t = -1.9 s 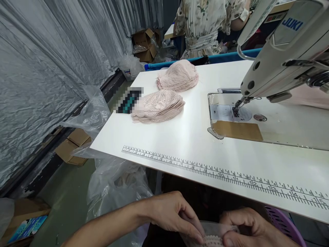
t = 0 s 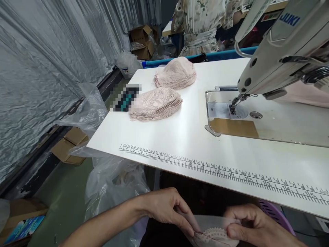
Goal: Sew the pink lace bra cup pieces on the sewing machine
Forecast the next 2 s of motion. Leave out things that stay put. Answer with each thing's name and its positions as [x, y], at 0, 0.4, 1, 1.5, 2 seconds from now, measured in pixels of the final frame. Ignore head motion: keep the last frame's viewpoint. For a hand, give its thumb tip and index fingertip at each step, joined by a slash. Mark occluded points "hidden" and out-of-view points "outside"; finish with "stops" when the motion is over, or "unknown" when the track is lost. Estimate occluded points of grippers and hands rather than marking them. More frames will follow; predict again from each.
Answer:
left hand: [201, 243]/[203, 231] outside/[207, 235] [211, 246]/[207, 232] [203, 239]/[200, 227] [200, 244]/[199, 233]
right hand: [222, 226]/[228, 238] [220, 229]/[228, 243] [218, 229]/[226, 241] [221, 219]/[222, 233] outside/[213, 225]

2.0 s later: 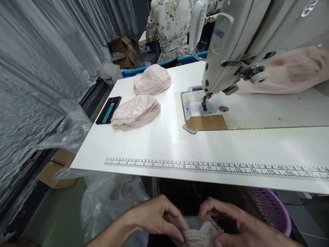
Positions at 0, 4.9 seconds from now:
pink lace bra cup piece with sheer mesh: [200, 233] [240, 128]
left hand: [191, 246]/[192, 234] [210, 140]/[211, 129]
right hand: [215, 244]/[203, 222] [258, 104]/[254, 106]

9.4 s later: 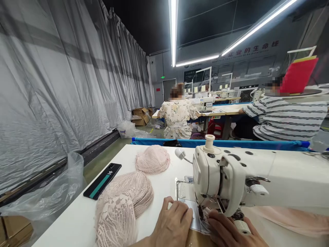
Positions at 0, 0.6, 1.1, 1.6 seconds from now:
pink lace bra cup piece with sheer mesh: [211, 223] outside hidden hidden

